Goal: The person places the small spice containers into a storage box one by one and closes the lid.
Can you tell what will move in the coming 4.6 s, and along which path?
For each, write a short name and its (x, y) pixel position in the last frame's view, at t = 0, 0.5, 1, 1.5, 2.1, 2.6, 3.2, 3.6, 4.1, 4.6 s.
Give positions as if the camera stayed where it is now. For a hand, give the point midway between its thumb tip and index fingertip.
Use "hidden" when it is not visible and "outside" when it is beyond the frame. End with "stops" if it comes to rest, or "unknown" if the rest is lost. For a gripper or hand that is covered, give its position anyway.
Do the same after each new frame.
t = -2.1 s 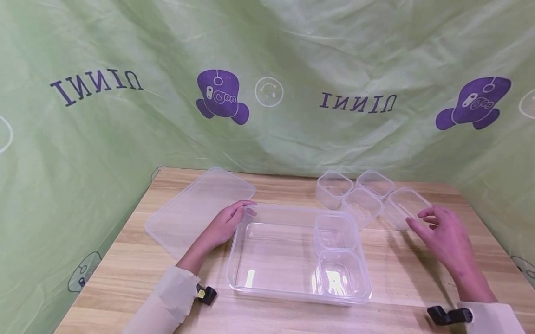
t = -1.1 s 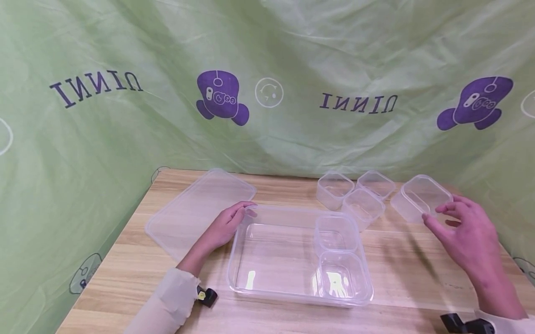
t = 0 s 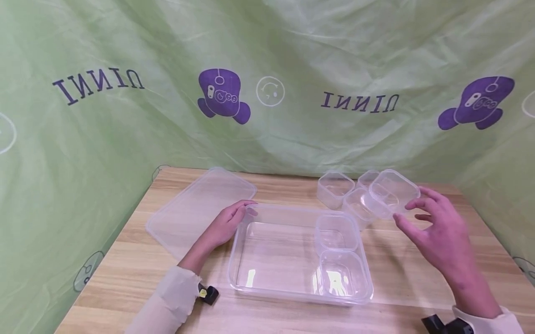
small clear plastic container: (390, 194) (366, 194) (343, 194) (329, 198) (314, 208) (303, 216) (298, 222) (297, 225) (297, 227) (298, 230)
right hand: (406, 216) (382, 216) (362, 214) (348, 216) (333, 226) (321, 234) (316, 238) (315, 239) stops

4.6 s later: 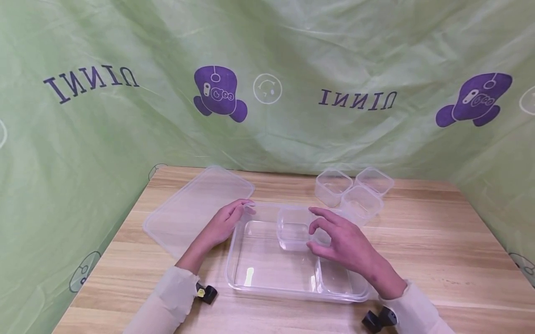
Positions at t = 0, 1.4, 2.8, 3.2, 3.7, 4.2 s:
right hand: (313, 241) (312, 237) (369, 201) (371, 201) (372, 205) (371, 215)

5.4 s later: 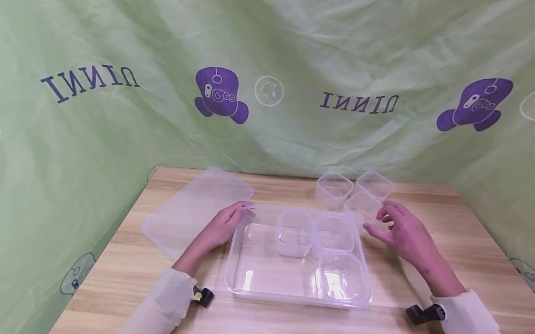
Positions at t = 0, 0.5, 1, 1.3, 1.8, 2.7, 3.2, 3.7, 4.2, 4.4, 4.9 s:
small clear plastic container: (364, 212) (366, 215) (371, 211) (372, 204) (365, 196) (336, 196) (321, 219) (304, 238) (297, 252) (296, 255) (296, 260)
right hand: (375, 226) (378, 228) (385, 228) (389, 221) (385, 215) (355, 214) (342, 238) (329, 256) (320, 272) (319, 275) (317, 280)

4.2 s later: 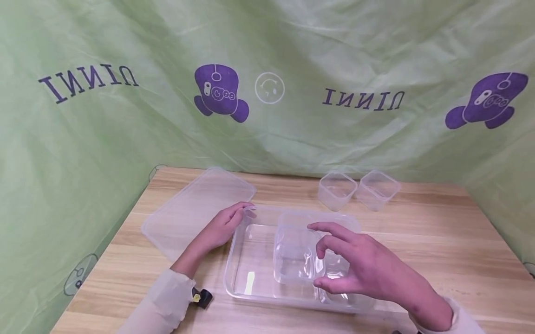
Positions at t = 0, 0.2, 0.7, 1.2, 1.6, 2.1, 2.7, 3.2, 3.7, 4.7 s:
small clear plastic container: (296, 254) (295, 257) (295, 262) (295, 269) (296, 271) (299, 273) stops
right hand: (320, 275) (319, 278) (317, 283) (316, 289) (316, 291) stops

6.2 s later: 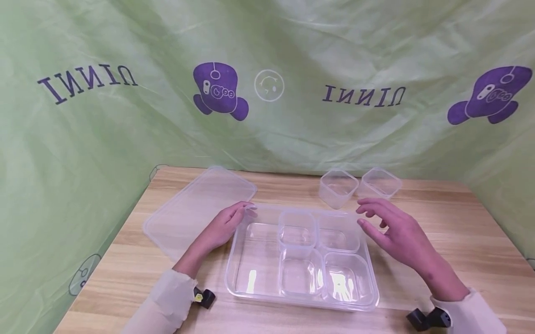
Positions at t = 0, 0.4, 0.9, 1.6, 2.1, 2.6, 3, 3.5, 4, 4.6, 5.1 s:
right hand: (362, 220) (375, 208) (390, 197) (393, 193) (391, 195) (391, 197) (390, 197) (393, 197) (398, 195) (399, 190) (389, 190)

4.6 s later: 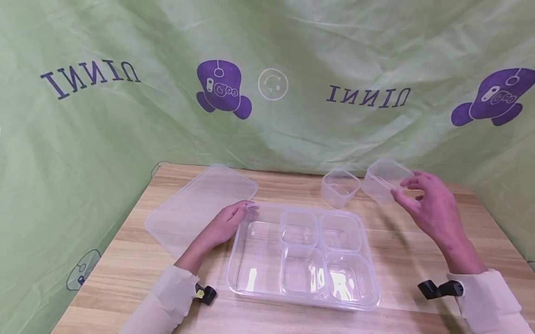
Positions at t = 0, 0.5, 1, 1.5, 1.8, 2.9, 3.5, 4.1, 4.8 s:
small clear plastic container: (387, 181) (377, 179) (364, 179) (345, 183) (338, 184) (303, 199) (290, 199) (273, 208) (264, 214)
right hand: (401, 191) (392, 191) (379, 193) (360, 198) (355, 202) (323, 215) (310, 215) (292, 222) (280, 227)

